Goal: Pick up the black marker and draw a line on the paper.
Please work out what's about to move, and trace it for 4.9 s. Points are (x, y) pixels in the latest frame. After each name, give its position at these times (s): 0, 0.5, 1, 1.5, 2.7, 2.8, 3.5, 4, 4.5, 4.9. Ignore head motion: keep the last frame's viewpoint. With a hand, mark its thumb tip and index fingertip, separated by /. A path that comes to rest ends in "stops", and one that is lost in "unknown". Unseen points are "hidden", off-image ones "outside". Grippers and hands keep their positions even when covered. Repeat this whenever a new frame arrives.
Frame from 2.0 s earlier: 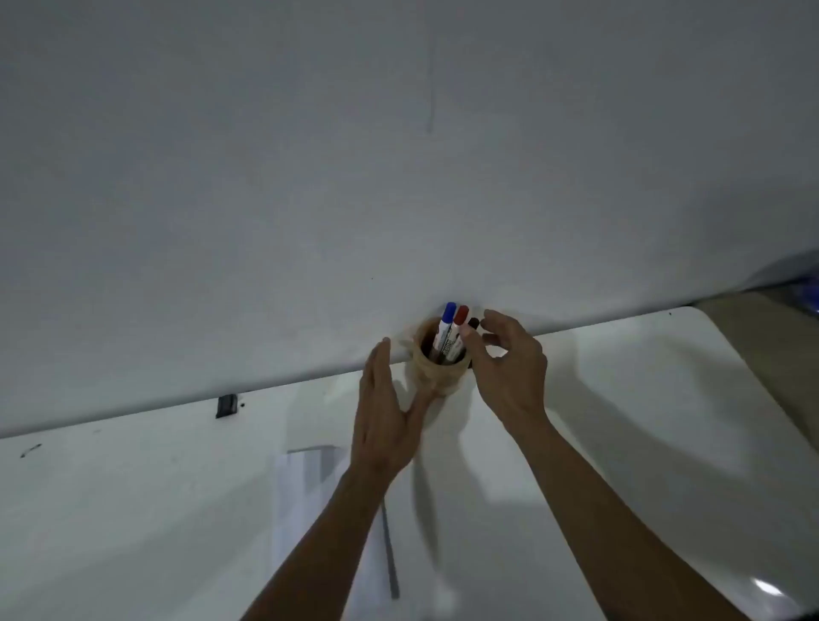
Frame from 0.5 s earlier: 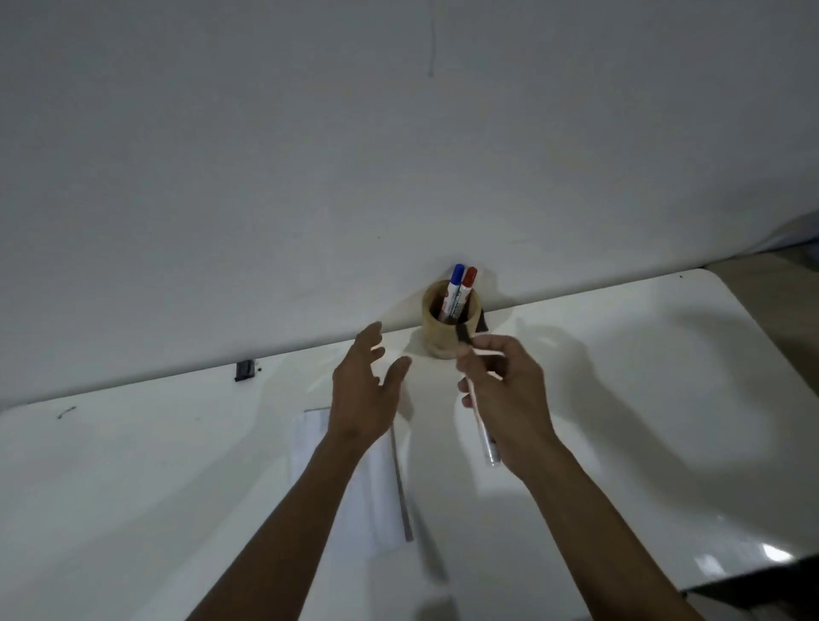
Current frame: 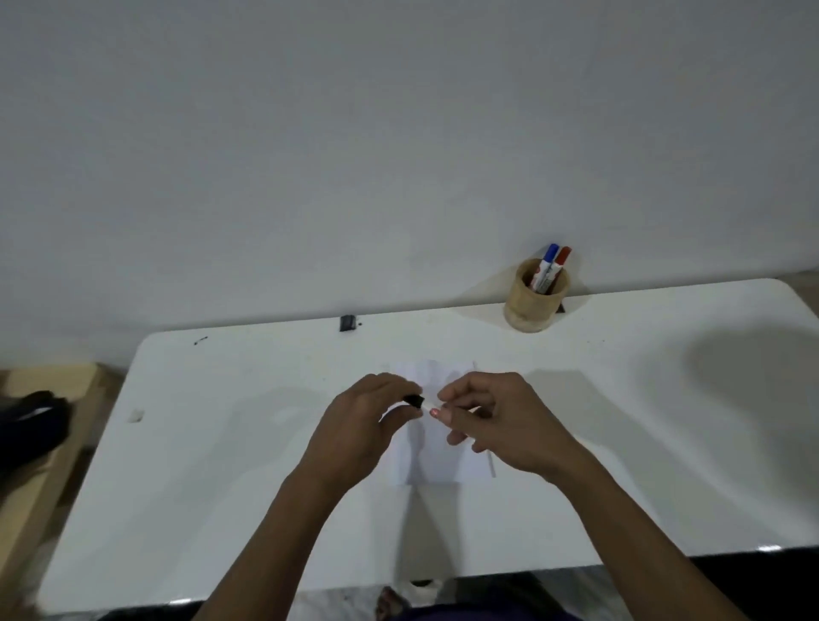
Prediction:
black marker: (444, 411) (429, 426) (466, 370) (474, 359) (434, 360) (433, 360) (431, 361) (431, 360) (441, 332) (436, 343)
black marker cap: (413, 401) (364, 440) (333, 405) (345, 360) stops
left hand: (417, 407)/(420, 394) (373, 446)/(377, 442) (339, 407)/(340, 412) (350, 363)/(345, 363) (396, 418)/(389, 392) (393, 419)/(389, 391) (394, 418)/(388, 390) (393, 417)/(388, 390) (382, 398)/(368, 374) (351, 366)/(349, 364)
right hand: (435, 410)/(443, 405) (409, 428)/(406, 421) (456, 365)/(447, 368) (454, 362)/(460, 358) (404, 364)/(413, 363) (403, 363)/(414, 364) (402, 364)/(412, 366) (401, 364)/(411, 365) (409, 340)/(414, 334) (405, 349)/(411, 344)

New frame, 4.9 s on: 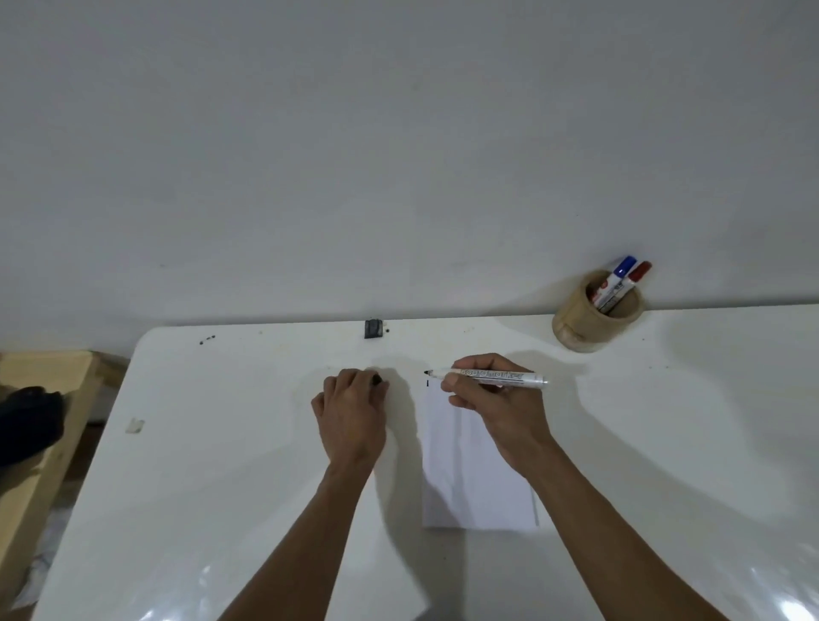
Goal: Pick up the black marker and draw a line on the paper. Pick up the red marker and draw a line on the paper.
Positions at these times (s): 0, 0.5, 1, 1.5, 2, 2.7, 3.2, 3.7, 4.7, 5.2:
black marker: (488, 376) (471, 412) (460, 503) (509, 501) (589, 387) (666, 276) (631, 290) stops
red marker: (626, 287) (626, 287) (626, 287) (626, 287) (626, 287) (626, 287) (626, 287) (638, 283) (647, 368) (511, 467)
black marker cap: (376, 379) (383, 406) (364, 485) (421, 476) (580, 371) (698, 249) (644, 280) stops
red marker cap: (640, 271) (640, 271) (640, 271) (640, 271) (640, 271) (640, 271) (640, 271) (652, 257) (639, 347) (445, 448)
left hand: (377, 383)/(375, 379) (367, 399)/(396, 406) (350, 475)/(381, 483) (411, 475)/(437, 472) (583, 362)/(596, 369) (634, 331)/(587, 284) (632, 327)/(602, 284) (632, 331)/(601, 289) (576, 334)/(563, 313) (431, 438)/(444, 439)
right hand: (449, 380)/(457, 374) (422, 409)/(436, 406) (396, 500)/(410, 493) (446, 502)/(456, 480) (584, 406)/(588, 396) (675, 264)/(704, 234) (627, 293)/(646, 270) (644, 258)/(649, 261) (629, 364)/(633, 340) (514, 496)/(528, 471)

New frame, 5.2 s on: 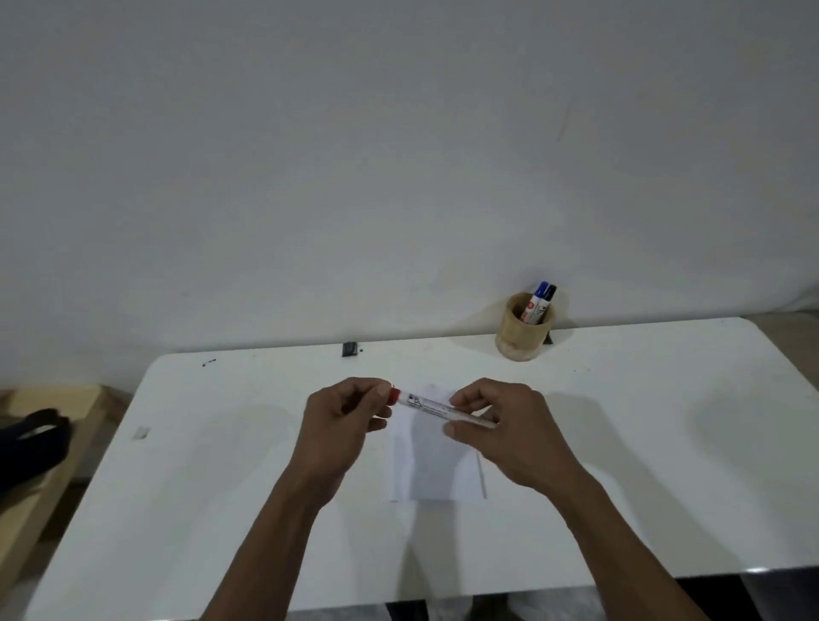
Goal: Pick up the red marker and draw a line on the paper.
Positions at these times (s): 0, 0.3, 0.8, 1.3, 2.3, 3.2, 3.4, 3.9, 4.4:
red marker: (442, 410) (422, 419) (459, 402) (472, 385) (451, 375) (434, 386) stops
red marker cap: (393, 396) (364, 435) (366, 432) (353, 389) stops
left hand: (382, 389)/(392, 390) (375, 442)/(376, 431) (364, 432)/(364, 450) (353, 389)/(351, 390) (396, 430)/(391, 410) stops
right hand: (444, 429)/(453, 410) (435, 411)/(441, 402) (446, 395)/(439, 400) (445, 383)/(456, 383) (421, 382)/(429, 372) (406, 384)/(419, 389) stops

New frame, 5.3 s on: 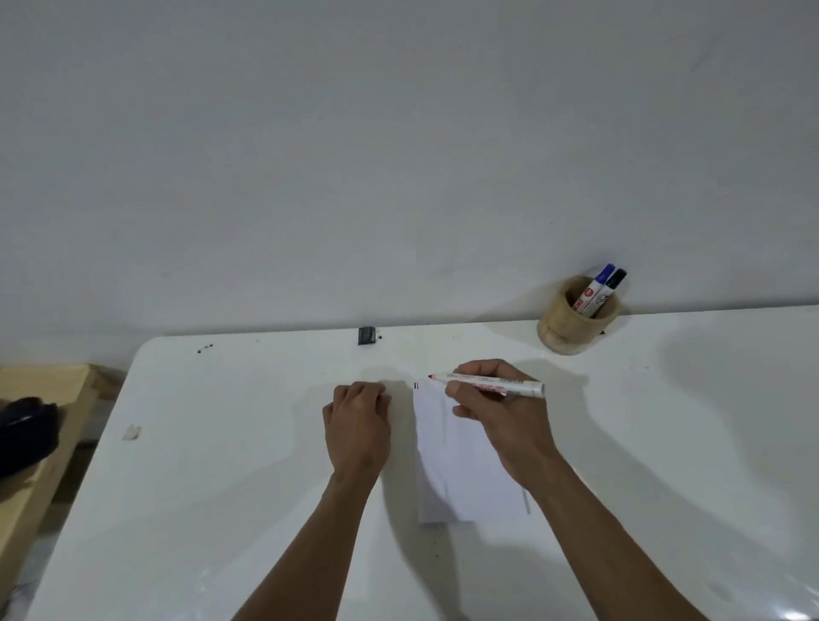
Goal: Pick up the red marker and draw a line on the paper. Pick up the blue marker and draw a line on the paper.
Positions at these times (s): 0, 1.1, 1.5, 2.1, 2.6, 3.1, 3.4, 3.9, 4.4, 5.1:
red marker: (488, 384) (491, 494) (552, 436) (693, 287) (625, 288) (610, 293) stops
blue marker: (592, 288) (592, 288) (592, 288) (592, 288) (592, 288) (592, 288) (591, 286) (591, 288) (684, 274) (507, 442)
red marker cap: hidden (413, 478) (484, 415) (727, 259) (641, 269) (617, 283) stops
blue marker cap: (605, 273) (605, 273) (605, 273) (605, 273) (605, 273) (605, 273) (600, 269) (591, 280) (735, 245) (488, 432)
left hand: (379, 394)/(382, 387) (401, 482)/(410, 470) (480, 410)/(479, 397) (601, 329)/(557, 292) (619, 331)/(594, 285) (613, 327)/(581, 286) (609, 332)/(575, 292) (575, 334)/(569, 297) (604, 346)/(563, 297) (478, 410)/(486, 411)
right hand: (451, 389)/(460, 379) (441, 489)/(442, 491) (553, 436)/(610, 392) (694, 284)/(747, 238) (621, 289)/(648, 256) (598, 295)/(621, 272) (597, 275)/(611, 264) (584, 286)/(596, 276) (728, 241)/(731, 243) (499, 449)/(508, 433)

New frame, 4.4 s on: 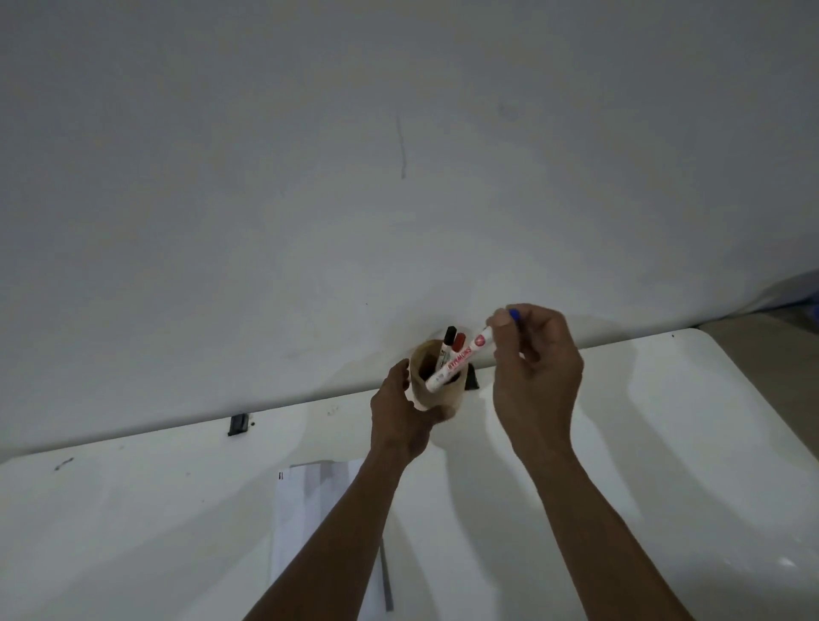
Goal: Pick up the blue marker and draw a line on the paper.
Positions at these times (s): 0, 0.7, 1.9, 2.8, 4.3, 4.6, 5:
blue marker: (471, 350) (286, 566) (308, 568) (348, 471) (326, 468) stops
blue marker cap: (513, 315) (266, 558) hidden (233, 463) stops
left hand: (454, 411)/(417, 362) (246, 537)/(266, 532) (171, 607)/(172, 619) (236, 467)/(212, 450) (274, 537)/(277, 503) stops
right hand: (504, 313)/(508, 314) (275, 576)/(288, 554) (294, 553)/(279, 561) (315, 482)/(327, 473) (291, 474)/(306, 478) stops

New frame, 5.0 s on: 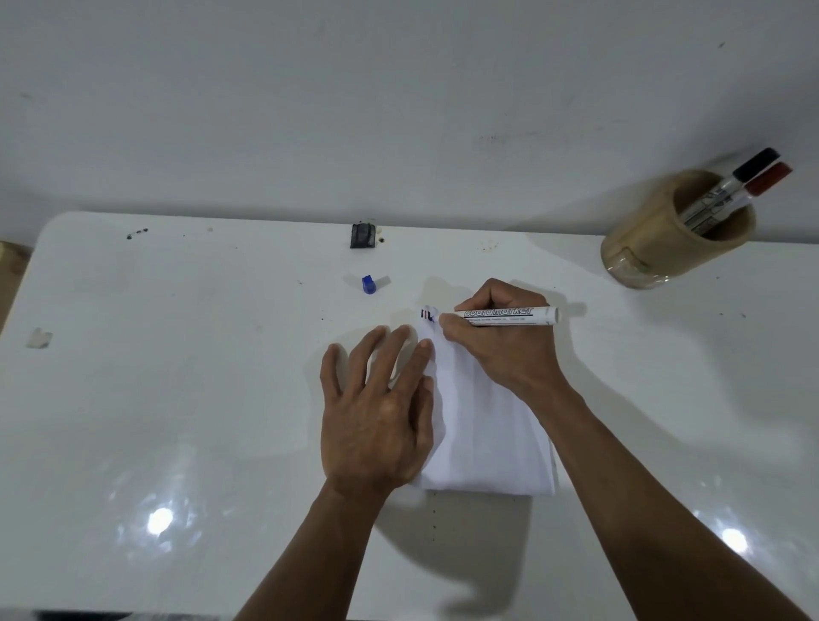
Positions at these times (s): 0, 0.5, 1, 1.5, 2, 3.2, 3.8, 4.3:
blue marker: (495, 316) (566, 316) (563, 326) (542, 442) (529, 580) outside (763, 198) (765, 197)
blue marker cap: (369, 284) (369, 284) (363, 285) (358, 379) (364, 499) outside (771, 183) (778, 180)
left hand: (420, 381)/(417, 343) (409, 360)/(392, 322) (367, 288)/(367, 289) (338, 361)/(383, 383) (337, 485)/(385, 480) (722, 261)/(664, 177) (724, 259)/(706, 193) (725, 259)/(687, 197)
right hand: (444, 320)/(466, 327) (496, 312)/(512, 301) (499, 324)/(517, 311) (431, 410)/(465, 409) (399, 554)/(430, 529) outside (752, 197)/(779, 172) (755, 194)/(797, 161)

